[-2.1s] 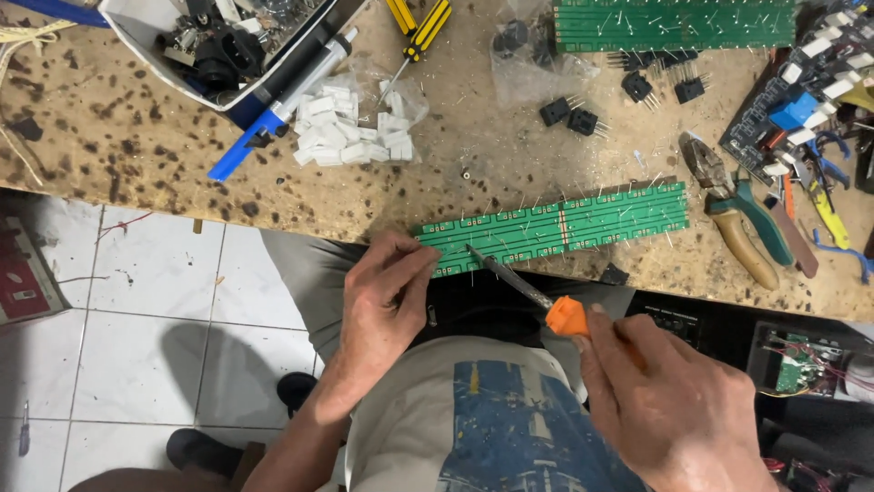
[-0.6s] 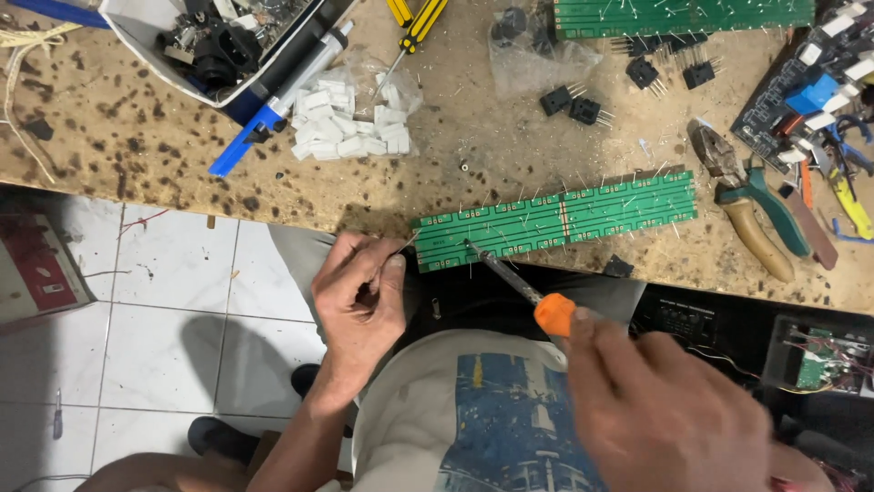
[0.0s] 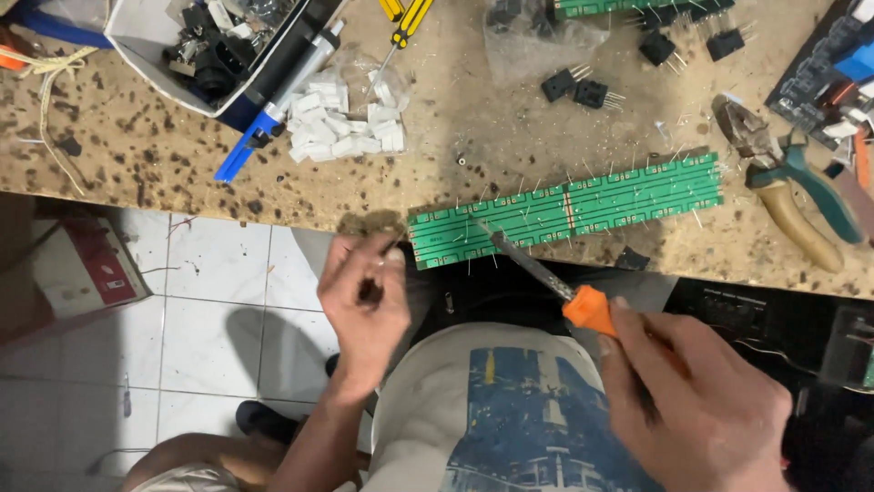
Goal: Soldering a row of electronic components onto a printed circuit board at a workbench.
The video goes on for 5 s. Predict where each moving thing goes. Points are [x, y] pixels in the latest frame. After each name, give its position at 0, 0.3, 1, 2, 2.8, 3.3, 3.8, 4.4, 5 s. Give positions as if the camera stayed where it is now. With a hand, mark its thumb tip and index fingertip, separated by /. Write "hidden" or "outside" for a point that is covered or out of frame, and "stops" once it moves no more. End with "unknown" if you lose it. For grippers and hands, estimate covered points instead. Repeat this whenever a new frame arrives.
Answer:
orange-handled soldering iron: [584, 306] [624, 276] [606, 322] [548, 336] [545, 340] [548, 336] [571, 338] [616, 314] [660, 300]
long green circuit board: [563, 212] [568, 210] [598, 204] [583, 206] stops
thin solder wire: [403, 243] [417, 252] [427, 243] hidden hidden hidden hidden [437, 227] [508, 254]
left hand: [393, 252]/[393, 236] [423, 260]/[416, 249] [406, 288]/[420, 249] [433, 240]/[437, 231] [437, 241]/[442, 232] [436, 244]/[443, 229] [437, 247]/[444, 232] [423, 240]/[427, 224] [490, 273]/[494, 255]
right hand: [606, 343]/[615, 305] [648, 309]/[657, 283] [630, 387]/[635, 327] [566, 400]/[560, 348] [552, 429]/[554, 352] [566, 413]/[569, 347] [592, 419]/[594, 359] [642, 346]/[639, 322] [680, 329]/[687, 292]

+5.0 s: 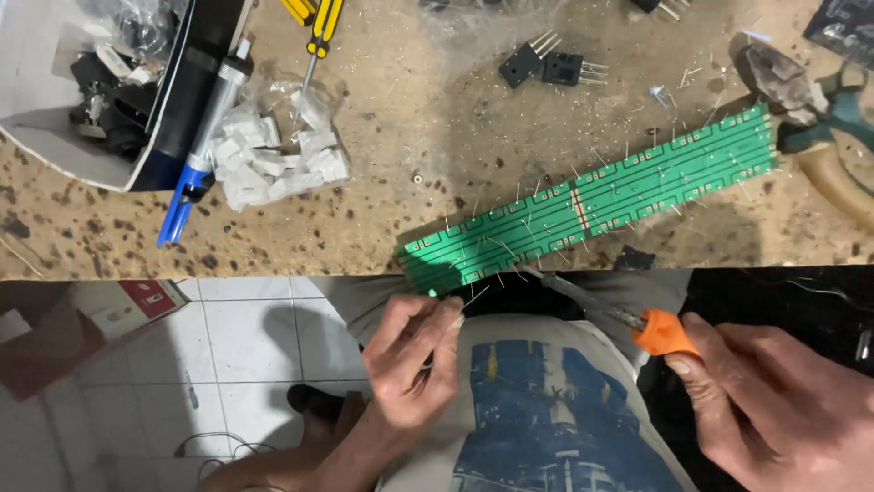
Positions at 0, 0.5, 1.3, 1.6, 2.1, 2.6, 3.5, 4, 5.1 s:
orange-handled soldering iron: [658, 332] [637, 337] [634, 336] [635, 333] [636, 323] [636, 321] [638, 318] [692, 322] [603, 340]
thin solder wire: [472, 298] [473, 290] [477, 290] [476, 293] [481, 292] [486, 287] [484, 290] [465, 337] [447, 310]
left hand: [454, 322]/[456, 303] [457, 307]/[467, 301] [462, 307]/[471, 300] [462, 310]/[472, 302] [465, 311]/[477, 305] [468, 306]/[482, 297] [467, 305]/[481, 303] [443, 352]/[452, 334] [441, 318]/[427, 306]
right hand: [682, 369]/[690, 322] [666, 379]/[668, 333] [659, 380]/[663, 338] [661, 379]/[663, 336] [669, 372]/[664, 322] [674, 372]/[666, 328] [683, 378]/[668, 326] [725, 387]/[740, 336] [629, 375]/[629, 342]

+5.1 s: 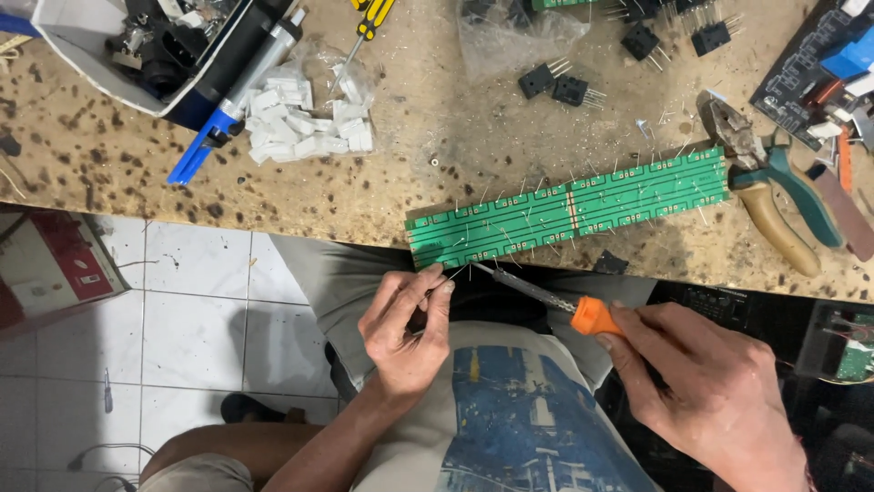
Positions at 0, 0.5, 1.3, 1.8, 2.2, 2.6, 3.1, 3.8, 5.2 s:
orange-handled soldering iron: [590, 316] [590, 315] [590, 318] [615, 315] [594, 319] [589, 318] [588, 317] [599, 316] [652, 303]
thin solder wire: [455, 275] [460, 272] [462, 270] [451, 307] [456, 279] [459, 271] [440, 282] [449, 292] [490, 274]
left hand: [447, 283]/[438, 268] [453, 278]/[443, 263] [458, 276]/[449, 264] [442, 319]/[432, 312] [449, 287]/[440, 276] [454, 278]/[445, 268] [436, 290]/[427, 283] [443, 300]/[435, 295] [468, 306]/[470, 294]
right hand: [611, 347]/[613, 318] [616, 354]/[613, 316] [614, 359]/[612, 327] [637, 340]/[645, 318] [611, 346]/[619, 328] [605, 348]/[611, 323] [603, 347]/[610, 326] [612, 342]/[624, 326] [675, 332]/[675, 298]

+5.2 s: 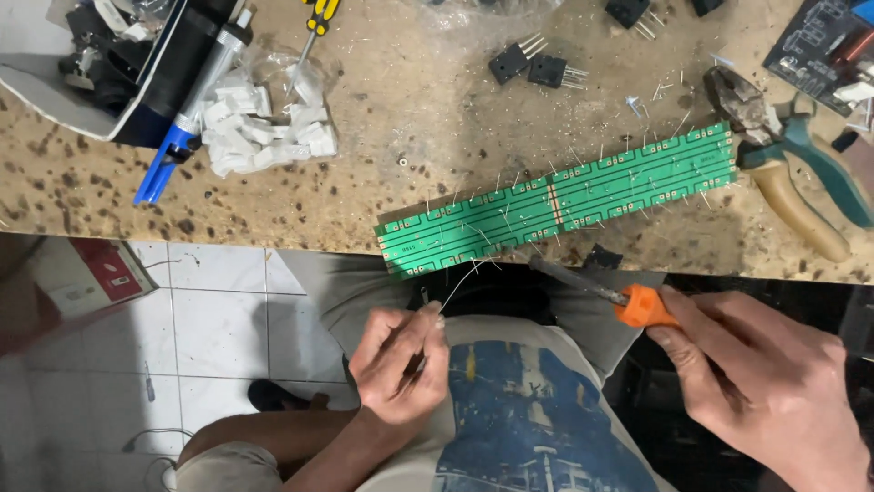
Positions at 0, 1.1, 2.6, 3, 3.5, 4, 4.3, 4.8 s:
orange-handled soldering iron: [640, 306] [621, 309] [633, 312] [622, 312] stops
right hand: [664, 338]/[666, 300] [647, 350]/[644, 301] [657, 377]/[664, 323] [649, 361]/[656, 315] [645, 359]/[651, 314] [644, 354]/[645, 316] [643, 353]/[653, 319] [649, 365]/[655, 319]

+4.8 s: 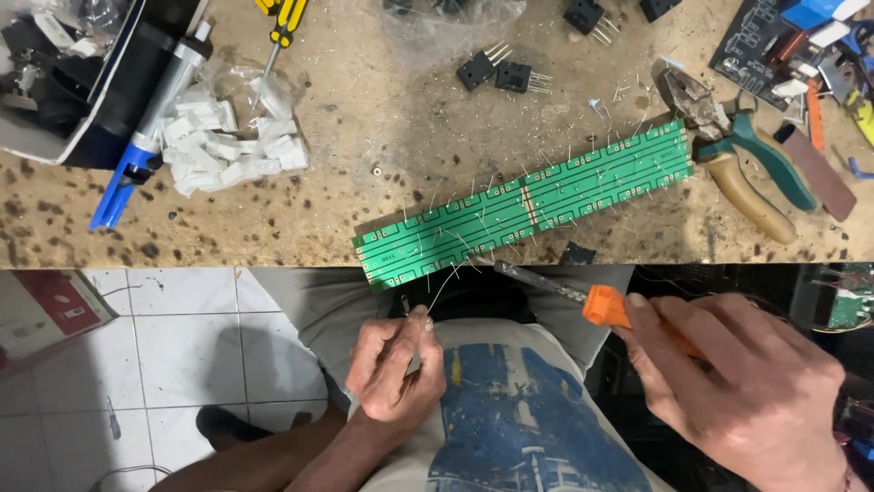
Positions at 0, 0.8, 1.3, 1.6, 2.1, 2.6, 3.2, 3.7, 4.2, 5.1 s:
orange-handled soldering iron: [602, 306] [623, 300] stops
thin solder wire: [442, 287] [465, 275] [466, 275] [468, 275] [468, 274] [471, 272] [470, 274] [465, 278] [459, 282] [472, 273]
left hand: [419, 319]/[423, 314] [449, 299]/[453, 291] [445, 300]/[452, 293] [443, 301]/[454, 291] [444, 297]/[456, 289] [447, 295]/[459, 287] [452, 294]/[458, 290] [444, 299]/[451, 293] [440, 305]/[446, 301] [449, 294]/[460, 288]
right hand: [628, 353]/[631, 309] [647, 347]/[654, 305] [651, 342]/[659, 302] [656, 344]/[659, 301] [652, 345]/[655, 298] [653, 352]/[651, 300] [650, 341]/[657, 301] [646, 343]/[653, 303] [653, 351]/[650, 301] [661, 352]/[658, 301]

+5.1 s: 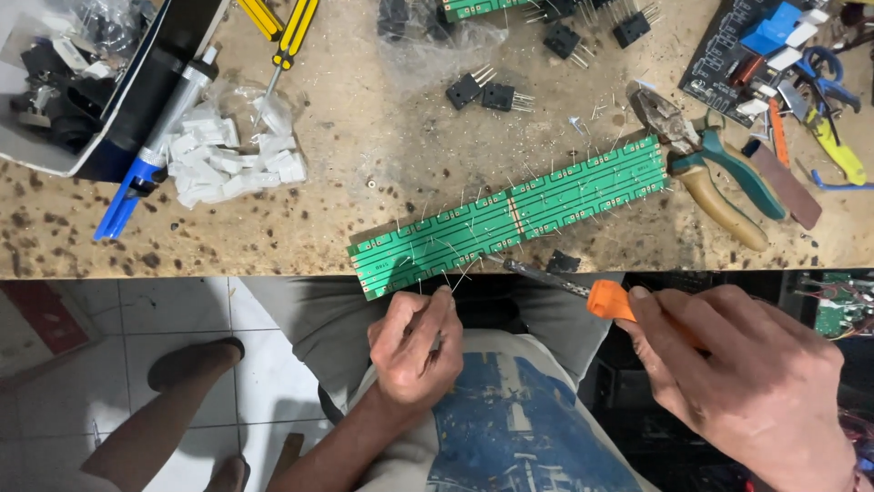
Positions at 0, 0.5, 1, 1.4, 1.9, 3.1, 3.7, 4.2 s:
orange-handled soldering iron: [606, 299] [617, 300] [610, 300] [610, 293] [598, 296] [451, 218] [452, 221] [417, 240]
thin solder wire: [462, 277] [450, 287] [447, 286] [447, 286] [405, 282] [351, 294] [353, 300] [363, 307]
left hand: [440, 299]/[450, 292] [427, 309]/[434, 304] [426, 313]/[430, 305] [424, 314]/[430, 306] [390, 306]/[389, 301] [345, 308]/[344, 285] [352, 304]/[345, 281] [376, 296]/[352, 280]
right hand: [643, 353]/[638, 303] [653, 354]/[648, 304] [644, 346]/[641, 304] [640, 335]/[642, 298] [630, 352]/[635, 304] [456, 256]/[505, 257] [451, 259]/[499, 267] [442, 261]/[449, 265]

